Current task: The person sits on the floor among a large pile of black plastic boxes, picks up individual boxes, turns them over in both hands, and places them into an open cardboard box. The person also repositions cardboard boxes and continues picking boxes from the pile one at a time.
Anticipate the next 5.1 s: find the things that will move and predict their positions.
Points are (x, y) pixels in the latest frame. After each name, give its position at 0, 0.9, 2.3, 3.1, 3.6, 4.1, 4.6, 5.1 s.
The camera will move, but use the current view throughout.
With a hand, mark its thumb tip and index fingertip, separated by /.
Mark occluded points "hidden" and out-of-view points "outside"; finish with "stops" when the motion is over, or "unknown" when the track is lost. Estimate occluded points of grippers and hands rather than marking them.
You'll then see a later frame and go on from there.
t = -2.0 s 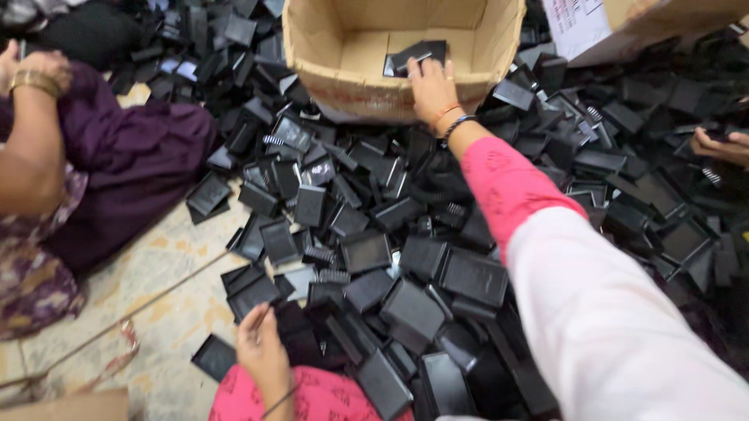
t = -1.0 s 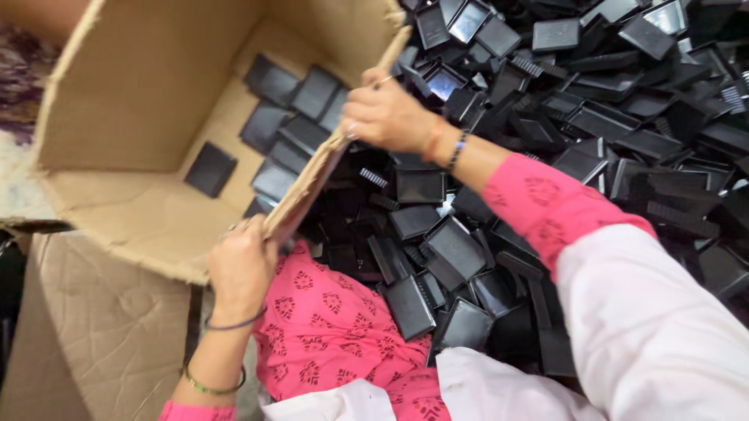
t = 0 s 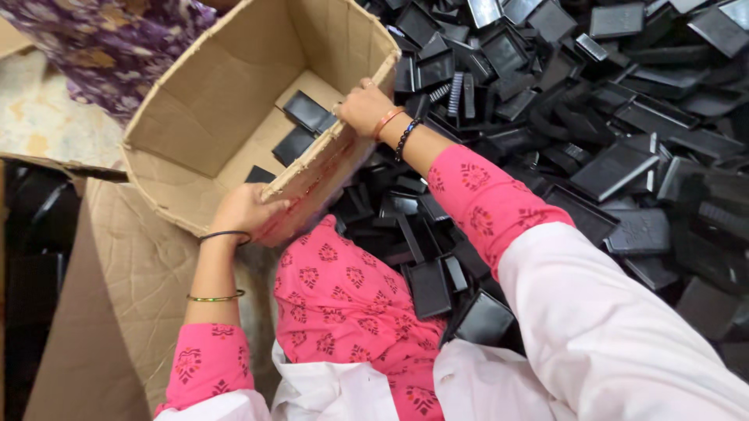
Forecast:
open cardboard box: (263, 123) (274, 181) stops
black plastic box: hidden (392, 269) (399, 308) (386, 277) (423, 313) (419, 279) (406, 282) (202, 155)
left hand: (288, 204)/(281, 199) (392, 246)/(389, 229) (389, 281)/(370, 285) (370, 254)/(389, 246) (392, 263)/(425, 271) (360, 247)/(403, 231) (409, 272)/(409, 253) (271, 165)/(296, 170)
right hand: (355, 121)/(345, 115) (411, 271)/(410, 254) (423, 343)/(424, 316) (413, 340)/(430, 299) (466, 307)/(464, 291) (431, 314)/(443, 277) (418, 322)/(422, 284) (475, 289)/(478, 280)

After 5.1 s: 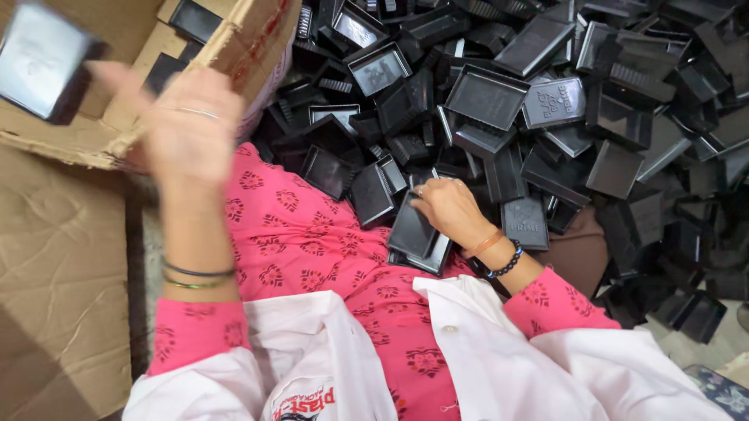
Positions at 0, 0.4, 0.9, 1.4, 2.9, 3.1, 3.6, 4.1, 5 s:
black plastic box: (44, 61) (123, 106) stops
black plastic box: (419, 230) (355, 208) (356, 204) (345, 194) (369, 180) (353, 189) (341, 202) (125, 10) (149, 70)
black plastic box: (486, 97) (486, 97) (486, 97) (486, 97) (486, 97) (486, 97) (486, 97) (483, 98) (372, 188)
left hand: (147, 64)/(185, 70) (329, 175)/(345, 164) (294, 177)/(335, 166) (297, 165)/(319, 169) (317, 152)/(362, 148) (288, 151)/(336, 136) (281, 161)/(325, 172) (152, 79)/(104, 65) (336, 154)/(383, 168)
right hand: (417, 198)/(420, 189) (364, 189)/(374, 171) (376, 213)/(378, 176) (364, 234)/(365, 208) (370, 203)/(389, 147) (361, 211)/(365, 168) (351, 245)/(351, 198) (467, 115)/(476, 110) (399, 210)/(396, 185)

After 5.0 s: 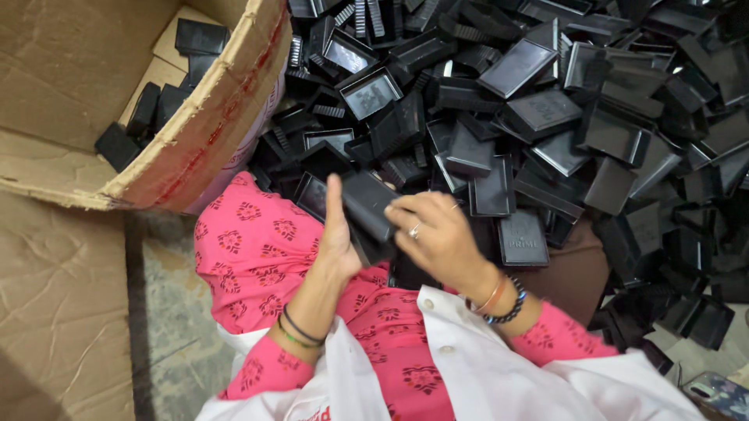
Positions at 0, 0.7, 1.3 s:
black plastic box: (370, 213) (357, 200) (349, 216)
left hand: (332, 179)/(380, 190) (365, 193)/(343, 163) (360, 210)/(360, 185)
right hand: (397, 234)/(393, 210) (365, 240)/(369, 196) (371, 235)/(369, 210)

